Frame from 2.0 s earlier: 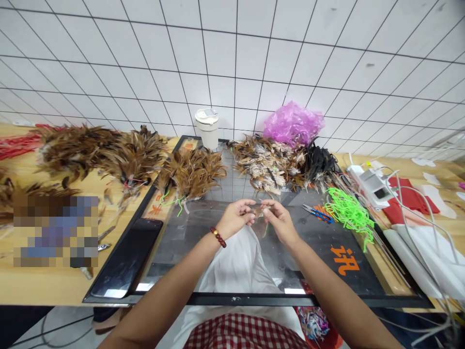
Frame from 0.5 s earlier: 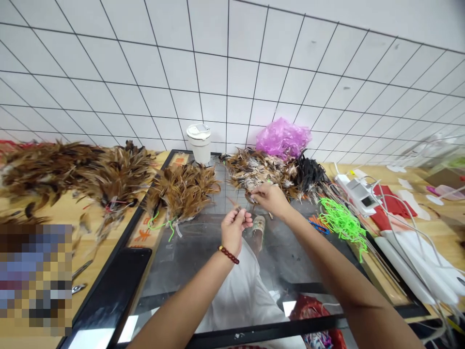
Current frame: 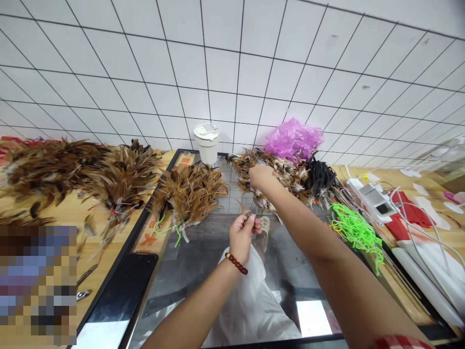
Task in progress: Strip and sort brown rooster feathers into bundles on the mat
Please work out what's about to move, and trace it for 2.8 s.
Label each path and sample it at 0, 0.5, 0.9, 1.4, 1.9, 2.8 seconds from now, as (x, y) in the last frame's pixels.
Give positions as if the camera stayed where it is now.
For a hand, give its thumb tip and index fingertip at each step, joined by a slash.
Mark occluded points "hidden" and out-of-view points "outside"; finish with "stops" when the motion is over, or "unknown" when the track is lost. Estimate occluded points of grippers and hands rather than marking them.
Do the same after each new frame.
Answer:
right hand: (253, 186)/(252, 178) (260, 172)/(260, 168) (265, 205)/(268, 201) (269, 198)/(272, 193) (256, 183)/(251, 182) (272, 184)/(271, 177)

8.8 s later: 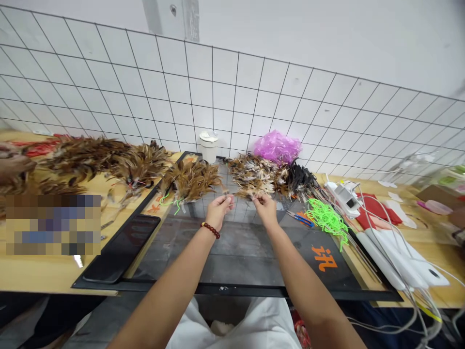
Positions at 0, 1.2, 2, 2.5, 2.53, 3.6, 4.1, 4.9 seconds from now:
small bunch of brown feathers: (225, 192) (239, 197) (239, 197) (241, 198) (240, 198) (235, 197) (239, 201) (231, 191)
left hand: (233, 197)/(232, 196) (243, 199)/(242, 201) (242, 201)/(241, 203) (244, 202)/(243, 203) (245, 202)/(243, 204) (237, 201)/(236, 202) (239, 206)/(239, 207) (239, 199)/(237, 201)
right hand: (253, 197)/(253, 199) (248, 200)/(247, 202) (244, 203)/(243, 201) (245, 204)/(243, 203) (245, 204)/(243, 203) (245, 207)/(244, 208) (246, 207)/(245, 208) (256, 198)/(253, 199)

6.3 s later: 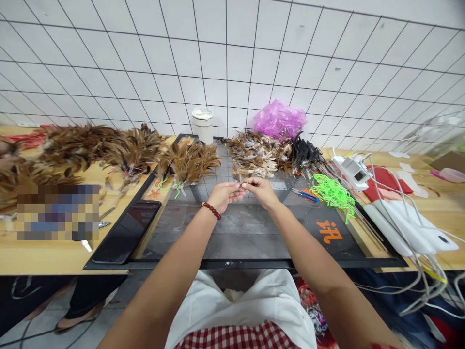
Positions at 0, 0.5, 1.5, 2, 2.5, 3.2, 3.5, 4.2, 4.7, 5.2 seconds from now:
small bunch of brown feathers: (239, 177) (234, 175) (244, 178) (240, 181) (250, 181) (237, 175) (232, 173) (222, 174) (223, 172) (227, 166)
left hand: (241, 185)/(241, 186) (238, 183)/(238, 183) (248, 190)/(248, 193) (243, 186)/(244, 188) (245, 190)/(250, 192) (239, 183)/(241, 183) (239, 180)/(238, 181) (229, 177)/(230, 177) (233, 178)/(232, 177) (236, 173)/(236, 173)
right hand: (242, 185)/(243, 185) (238, 191)/(242, 171) (243, 184)/(247, 187) (242, 186)/(241, 180) (247, 187)/(246, 188) (245, 183)/(244, 180) (238, 189)/(238, 188) (257, 178)/(262, 184) (275, 198)/(275, 202) (402, 324)/(398, 314)

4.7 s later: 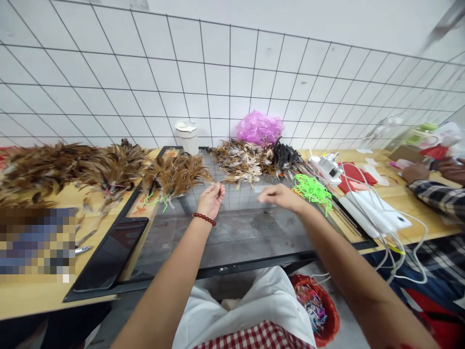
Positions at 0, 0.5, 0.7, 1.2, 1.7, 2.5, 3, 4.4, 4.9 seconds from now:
small bunch of brown feathers: (211, 181) (214, 176) (211, 178) (222, 178) (229, 182) (215, 178) (209, 178) (232, 185) (213, 178)
left hand: (221, 186)/(219, 185) (224, 182)/(223, 181) (224, 183)/(223, 184) (230, 183)/(227, 186) (236, 187)/(232, 189) (226, 181)/(225, 185) (221, 180)/(220, 184) (238, 190)/(237, 193) (225, 182)/(224, 186)
right hand: (261, 201)/(262, 205) (378, 298)/(374, 291) (287, 229)/(286, 231) (233, 183)/(237, 188) (234, 184)/(234, 185) (238, 184)/(236, 179) (243, 180)/(243, 176) (235, 185)/(237, 188) (239, 191)/(240, 192)

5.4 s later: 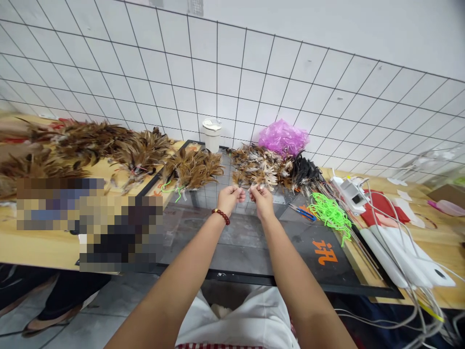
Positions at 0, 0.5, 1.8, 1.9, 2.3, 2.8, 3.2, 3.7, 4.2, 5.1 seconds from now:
small bunch of brown feathers: (237, 180) (245, 184) (245, 183) (248, 186) (245, 181) (229, 173) (229, 174) (240, 179) stops
left hand: (245, 187)/(243, 192) (249, 193)/(247, 196) (244, 192)/(244, 195) (245, 194)/(245, 195) (241, 191)/(241, 194) (237, 182)/(234, 188) (237, 182)/(235, 187) (248, 189)/(245, 193) (248, 192)/(247, 194) (245, 191)/(246, 191)
right hand: (252, 186)/(252, 191) (247, 189)/(248, 191) (248, 193)/(246, 185) (249, 193)/(248, 185) (256, 189)/(256, 183) (259, 192)/(256, 192) (253, 188)/(255, 184) (248, 190)/(250, 193) (253, 186)/(252, 185) (242, 196)/(248, 179)

